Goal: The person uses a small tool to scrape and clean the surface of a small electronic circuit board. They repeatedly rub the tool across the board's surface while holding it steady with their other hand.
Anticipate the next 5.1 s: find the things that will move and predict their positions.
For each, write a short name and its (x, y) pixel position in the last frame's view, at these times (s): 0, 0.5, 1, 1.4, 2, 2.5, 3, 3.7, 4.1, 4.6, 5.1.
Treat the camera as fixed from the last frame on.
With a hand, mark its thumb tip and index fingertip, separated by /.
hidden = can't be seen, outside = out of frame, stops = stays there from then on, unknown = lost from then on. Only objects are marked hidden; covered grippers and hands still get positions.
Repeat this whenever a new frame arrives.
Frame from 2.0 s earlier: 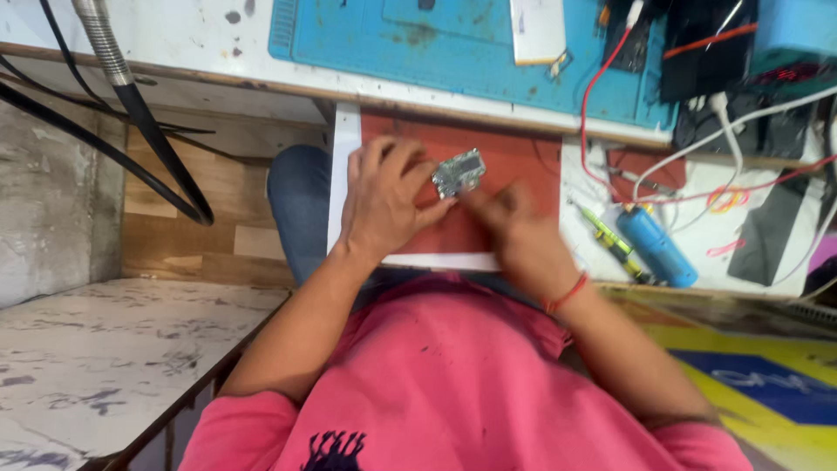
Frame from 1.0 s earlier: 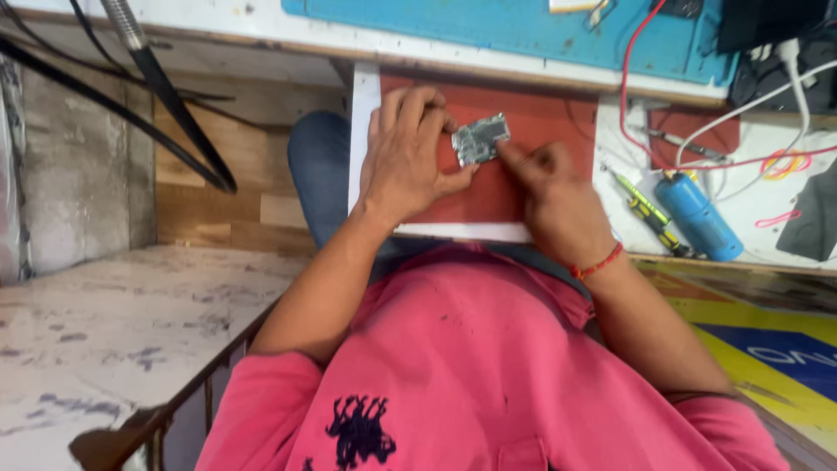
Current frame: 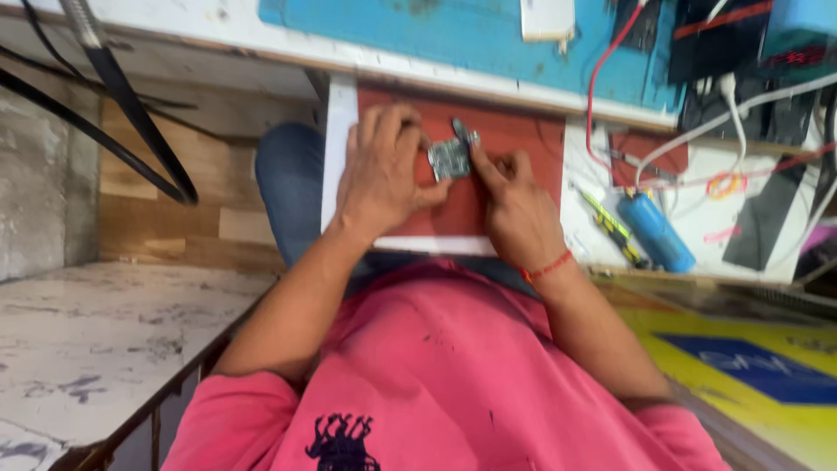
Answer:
purple cleaning toothbrush: (466, 137) (472, 140) (481, 142) (483, 139) (458, 177) (460, 178) (484, 154) (493, 155) (478, 152) (486, 139) (487, 136)
right hand: (508, 206)/(484, 164) (505, 202)/(481, 154) (514, 197)/(490, 153) (520, 198)/(495, 155) (501, 217)/(463, 176) (497, 214)/(460, 171) (518, 204)/(493, 159) (517, 210)/(501, 168) (510, 205)/(485, 161) (515, 197)/(494, 152) (517, 196)/(494, 149)

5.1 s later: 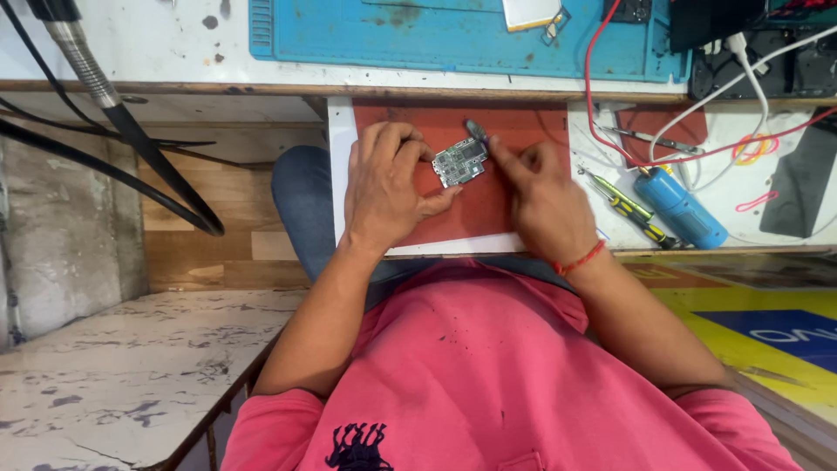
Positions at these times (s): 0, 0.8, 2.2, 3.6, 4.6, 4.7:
purple cleaning toothbrush: (483, 136) (462, 184) (455, 176) (468, 152) hidden hidden
right hand: (521, 191)/(492, 148) (516, 218)/(471, 182) (504, 223)/(464, 178) (512, 199)/(478, 163) (607, 337)/(585, 307) (613, 330)/(590, 304)

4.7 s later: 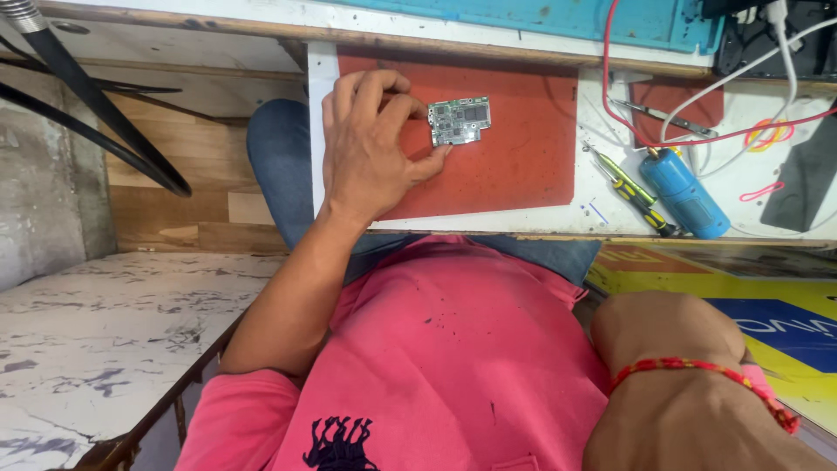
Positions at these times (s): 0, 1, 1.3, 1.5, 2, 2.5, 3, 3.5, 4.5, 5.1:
small green circuit board: (459, 120) (446, 118) (441, 124) (445, 122) (442, 123) (443, 123) (440, 124) (440, 126) (438, 116) (441, 119)
purple cleaning toothbrush: hidden (437, 142) (454, 114) (443, 136) (456, 116) (458, 122) (463, 104) (467, 98) (466, 93) (476, 95)
left hand: (443, 148)/(419, 120) (432, 155)/(409, 118) (429, 159)/(406, 120) (432, 159)/(407, 121) (434, 161)/(411, 119) (434, 157)/(410, 114) (435, 159)/(410, 116) (430, 164)/(408, 120) (428, 153)/(402, 116) (432, 156)/(407, 115)
right hand: (601, 312)/(580, 284) (502, 181)/(455, 136) (496, 175)/(456, 128) (498, 178)/(455, 133) (501, 173)/(461, 132) (508, 174)/(465, 126) (506, 176)/(467, 129) (506, 173)/(468, 128) (500, 163)/(468, 117) (500, 143)/(488, 104)

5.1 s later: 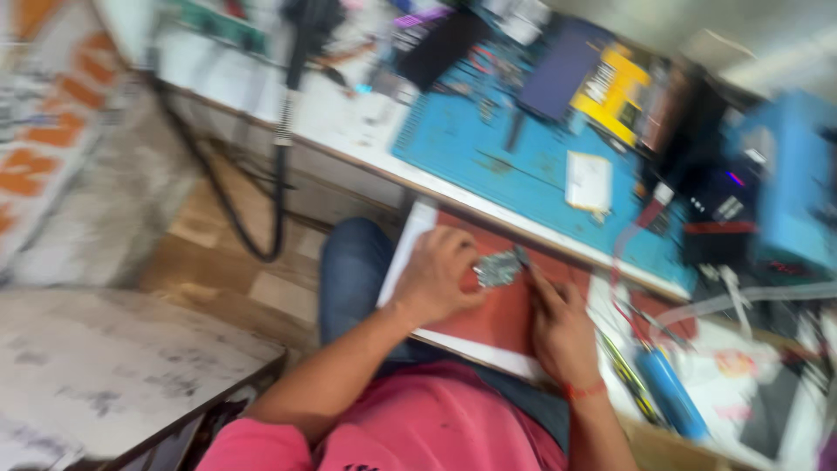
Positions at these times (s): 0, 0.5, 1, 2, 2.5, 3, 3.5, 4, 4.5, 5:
purple cleaning toothbrush: (524, 259) (464, 322) (526, 265) (516, 269) (516, 261) (501, 261) (479, 268) (513, 264) (480, 282) (482, 278)
right hand: (535, 298)/(532, 268) (487, 351)/(478, 348) (533, 308)/(524, 274) (529, 324)/(514, 278) (531, 328)/(514, 283) (517, 317)/(497, 277) (502, 319)/(484, 271) (528, 322)/(518, 276) (521, 324)/(495, 281) (514, 320)/(496, 279)

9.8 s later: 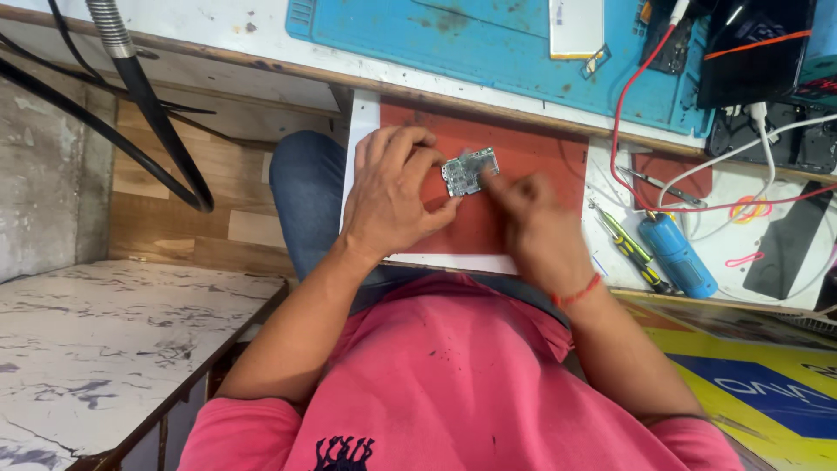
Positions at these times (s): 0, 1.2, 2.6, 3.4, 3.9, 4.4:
purple cleaning toothbrush: (477, 167) (476, 161) (481, 173) (486, 163) (464, 178) (480, 158)
right hand: (515, 212)/(485, 168) (516, 214)/(486, 170) (510, 218)/(484, 169) (522, 227)/(493, 183) (504, 217)/(474, 173) (510, 209)/(488, 166)

